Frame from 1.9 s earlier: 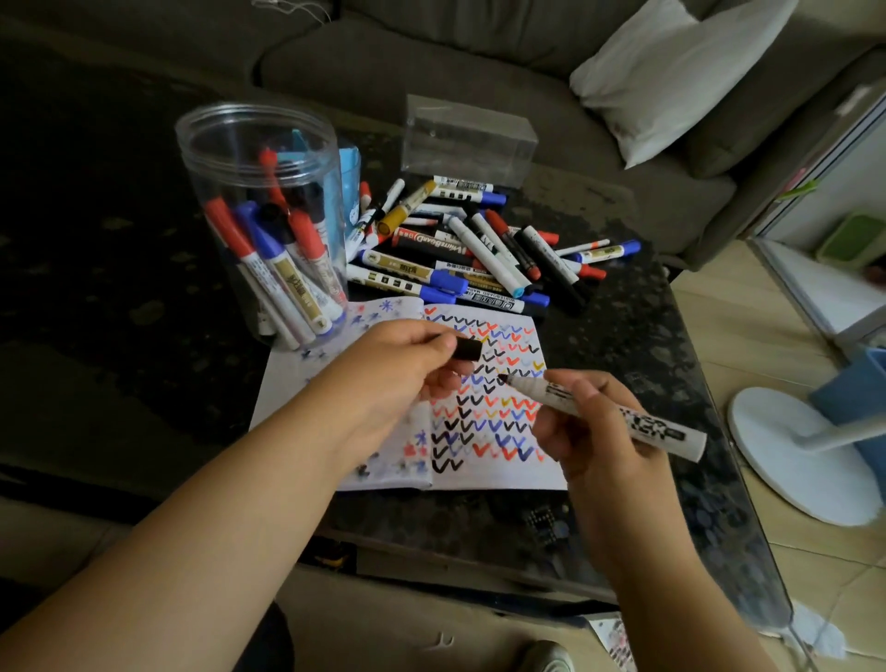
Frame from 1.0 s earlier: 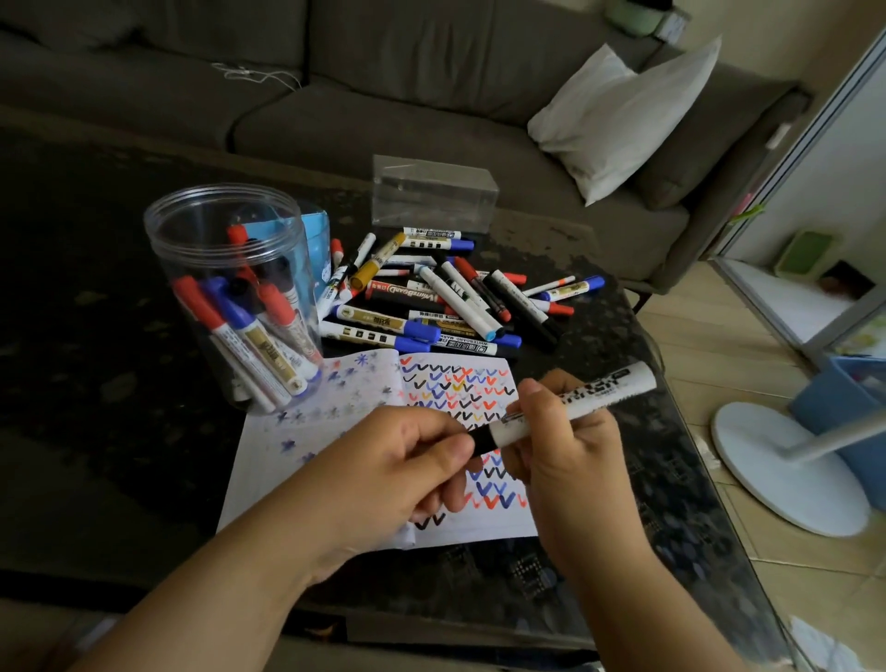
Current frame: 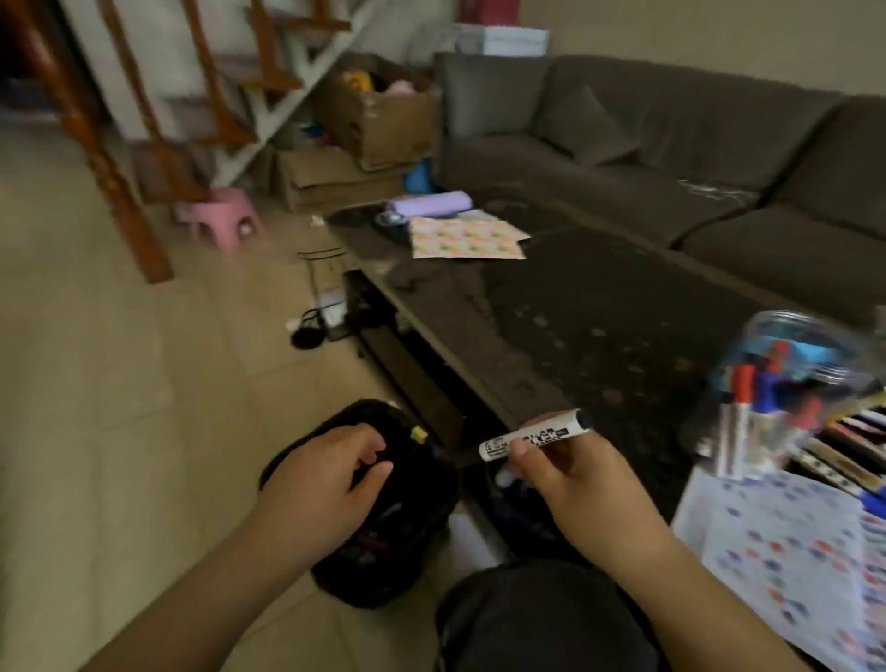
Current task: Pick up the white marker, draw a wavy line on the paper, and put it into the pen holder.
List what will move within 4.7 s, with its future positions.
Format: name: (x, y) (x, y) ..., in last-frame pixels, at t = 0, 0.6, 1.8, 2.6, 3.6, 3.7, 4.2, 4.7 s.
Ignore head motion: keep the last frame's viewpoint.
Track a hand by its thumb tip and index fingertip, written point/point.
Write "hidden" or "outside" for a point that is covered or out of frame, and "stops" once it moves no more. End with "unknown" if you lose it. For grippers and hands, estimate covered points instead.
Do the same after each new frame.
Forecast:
white marker with bold black print: (533, 435) (519, 464) hidden hidden hidden hidden hidden hidden
left hand: (393, 455)/(395, 440) (445, 451)/(444, 440) outside outside outside outside outside outside
right hand: (513, 437)/(508, 450) (538, 449)/(535, 437) outside outside outside outside outside outside

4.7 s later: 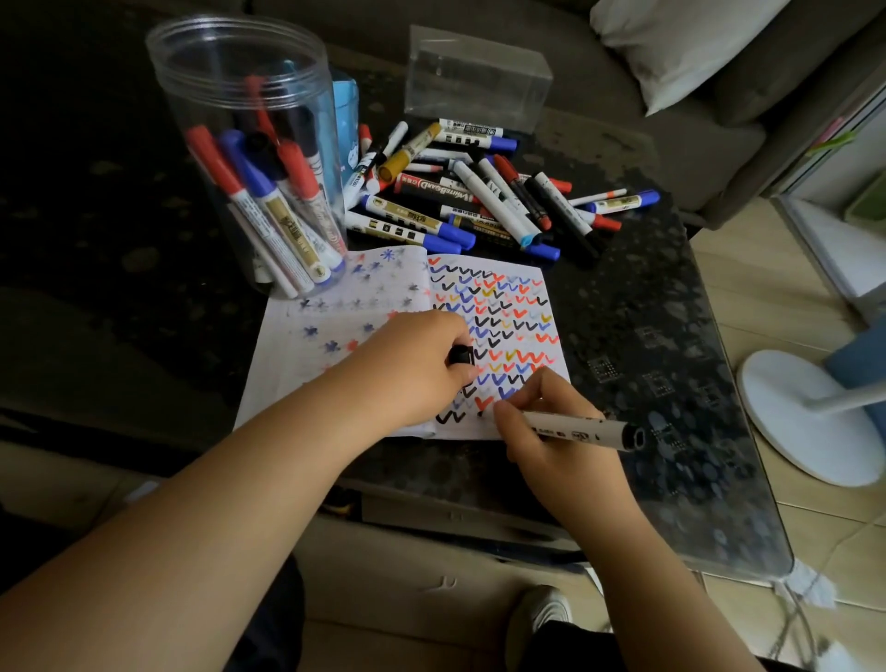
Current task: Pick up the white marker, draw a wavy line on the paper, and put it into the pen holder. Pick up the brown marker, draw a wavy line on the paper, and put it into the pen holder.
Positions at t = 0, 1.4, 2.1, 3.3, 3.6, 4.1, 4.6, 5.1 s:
white marker with black end: (574, 430) (638, 301) (427, 275) (275, 92) (251, 106) stops
black marker cap: (461, 355) (504, 332) (379, 244) (296, 50) (258, 69) stops
white and blue marker with gold label: (411, 219) (411, 219) (411, 219) (411, 219) (411, 219) (404, 215) (493, 253) (517, 430)
blue marker cap: (457, 237) (457, 237) (457, 237) (457, 237) (457, 237) (483, 219) (528, 189) (497, 310)
left hand: (479, 357)/(473, 341) (505, 331)/(524, 348) (402, 244)/(398, 256) (338, 223)/(331, 200) (363, 243)/(364, 231) (392, 235)/(395, 217) (408, 244)/(415, 240) (495, 284)/(549, 312)
right hand: (492, 402)/(512, 421) (559, 269)/(579, 317) (444, 287)/(449, 268) (257, 47)/(289, 52) (448, 156)/(447, 144) (429, 239)/(425, 219) (490, 207)/(493, 197) (493, 298)/(447, 349)

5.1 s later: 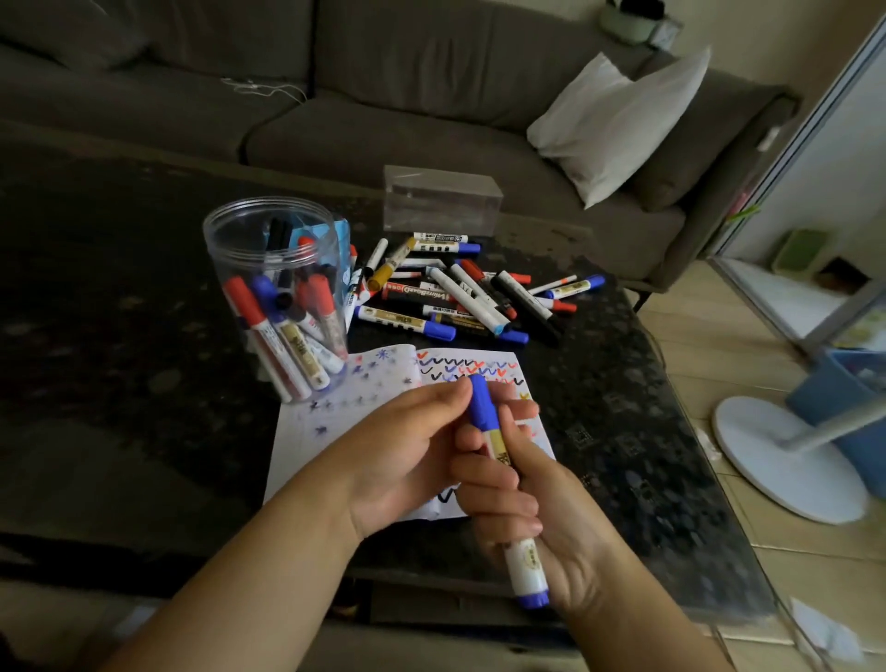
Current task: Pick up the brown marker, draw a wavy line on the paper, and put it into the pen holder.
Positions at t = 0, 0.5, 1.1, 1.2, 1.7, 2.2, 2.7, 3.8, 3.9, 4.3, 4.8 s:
white and blue marker with gold label: (509, 502) (488, 488) (500, 505) (495, 478) (562, 514) (601, 480) (572, 493) (593, 399) (586, 397) (568, 382) (473, 357)
blue marker cap: (480, 403) (463, 406) (471, 395) (449, 390) (455, 415) (476, 449) (474, 448) (461, 387) (456, 385) (466, 412) (405, 356)
left hand: (477, 384)/(521, 401) (471, 383)/(494, 402) (476, 394)/(509, 411) (445, 375)/(473, 392) (477, 417)/(475, 417) (492, 453)/(474, 452) (490, 449)/(475, 446) (457, 388)/(472, 378) (453, 388)/(468, 376) (466, 409)/(481, 415) (413, 356)/(417, 352)
right hand: (477, 395)/(446, 441) (475, 402)/(450, 455) (475, 408)/(466, 459) (457, 435)/(463, 482) (538, 465)/(522, 444) (563, 434)/(522, 462) (506, 480)/(521, 489) (556, 376)/(549, 403) (546, 375)/(545, 400) (521, 363)/(541, 397) (482, 343)/(466, 392)

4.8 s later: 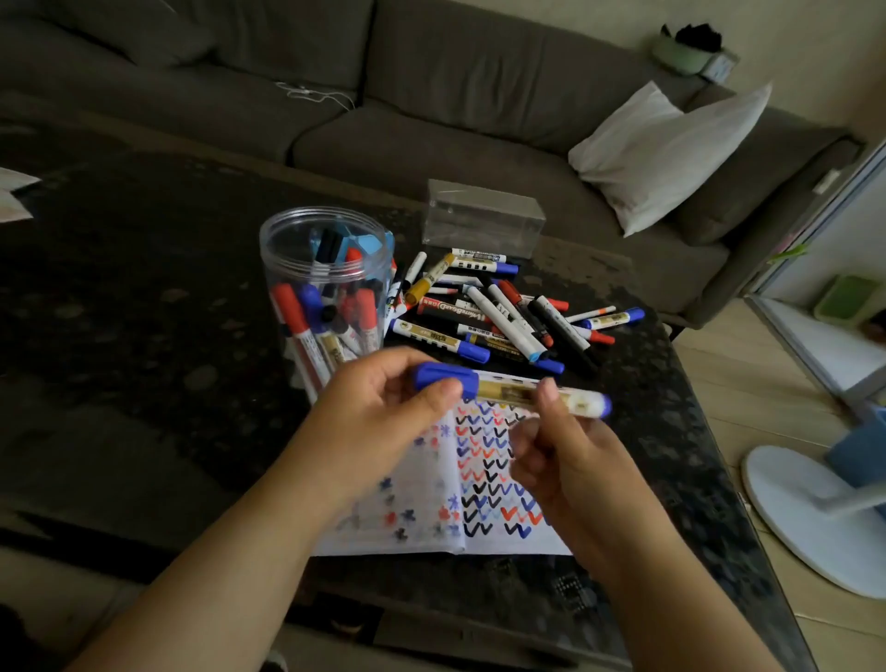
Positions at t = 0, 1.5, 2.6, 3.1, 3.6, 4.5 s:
white and blue marker with gold label: (523, 394) hidden (320, 308) (320, 308) hidden hidden
blue marker cap: (446, 381) (313, 277) stops
white and blue marker with barcode: (433, 338) (433, 338) (480, 339) (541, 554) (540, 541) (573, 583)
blue marker cap: (473, 353) (473, 353) (524, 337) (527, 442) (513, 444) (484, 433)
left hand: (460, 386)/(464, 383) (383, 351)/(385, 339) (438, 374)/(445, 369) (512, 431)/(544, 450) (524, 440)/(544, 455) (500, 421)/(523, 448)
right hand: (535, 381)/(511, 428) (434, 241)/(426, 227) (495, 332)/(498, 326) (535, 458)/(492, 474) (511, 466)/(497, 505) (554, 527)/(537, 569)

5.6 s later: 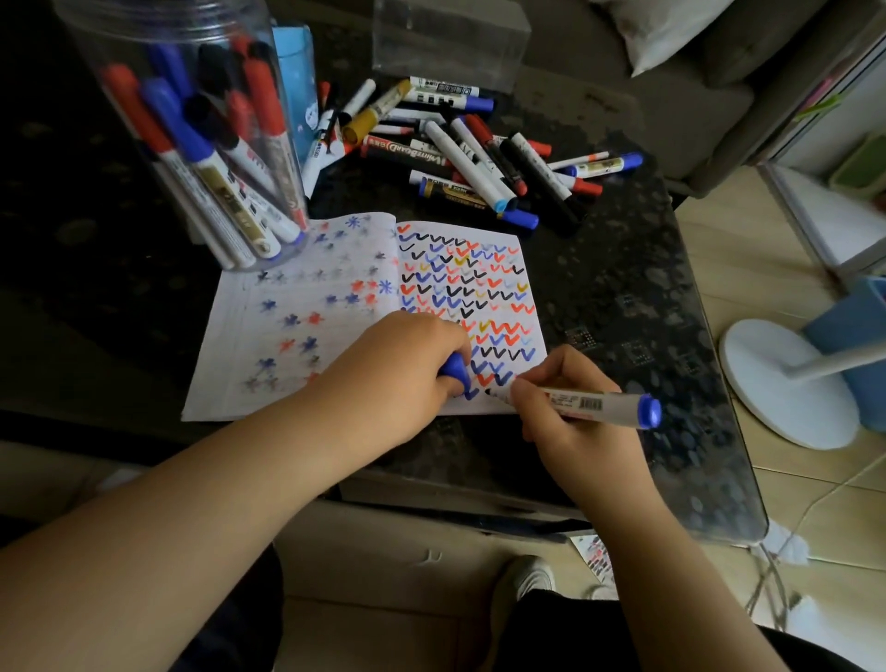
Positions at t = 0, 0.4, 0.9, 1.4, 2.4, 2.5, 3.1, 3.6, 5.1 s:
white and blue marker with barcode: (581, 406) (578, 409) (625, 388) (589, 286) (398, 242) (314, 278) outside (216, 39) (213, 207)
blue marker cap: (454, 370) (453, 368) (458, 328) (432, 273) (300, 186) (279, 162) outside outside (163, 119)
left hand: (468, 377)/(473, 363) (468, 372)/(472, 358) (467, 327)/(469, 319) (415, 267)/(445, 256) (305, 170)/(309, 177) (285, 156)/(279, 161) (143, 99)/(123, 51) (171, 120)/(162, 78) (379, 182)/(386, 180)
right hand: (508, 384)/(521, 399) (502, 389)/(518, 404) (545, 343)/(553, 365) (531, 235)/(530, 265) (411, 247)/(407, 284) (378, 224)/(384, 220) outside outside (451, 199)/(459, 163)

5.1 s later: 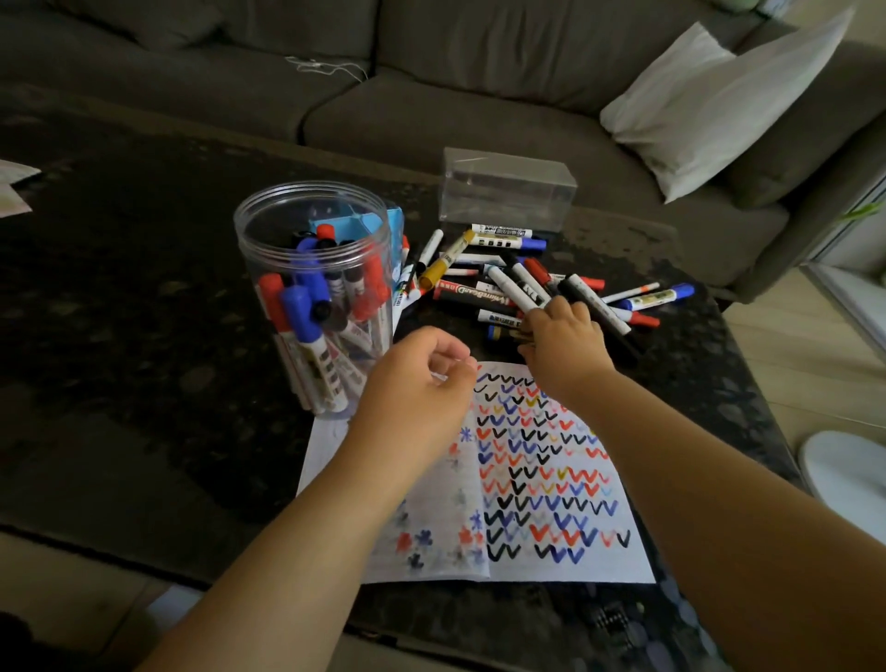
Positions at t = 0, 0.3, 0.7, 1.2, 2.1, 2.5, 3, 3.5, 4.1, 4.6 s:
dark brown marker with blue end: (515, 335) (520, 343) (514, 363) (538, 473) (538, 500) (615, 562) (729, 590) (699, 588) (713, 583) (777, 515)
blue marker cap: hidden hidden (501, 387) (537, 375) (499, 396) (496, 411) (545, 510) (546, 522) (544, 523) (559, 432)
left hand: (470, 352)/(476, 350) (472, 364)/(480, 364) (458, 368)/(478, 404) (539, 421)/(548, 409) (524, 389)/(534, 406) (529, 418)/(519, 424) (568, 540)/(576, 512) (569, 544)/(570, 514) (568, 540)/(571, 509) (548, 419)/(567, 432)
right hand: (518, 340)/(523, 306) (522, 343)/(522, 314) (512, 384)/(500, 353) (558, 438)/(547, 429) (510, 461)/(514, 516) (603, 515)/(589, 471) (692, 528)/(627, 543) (608, 556)/(630, 575) (622, 546)/(652, 578) (722, 472)/(678, 484)

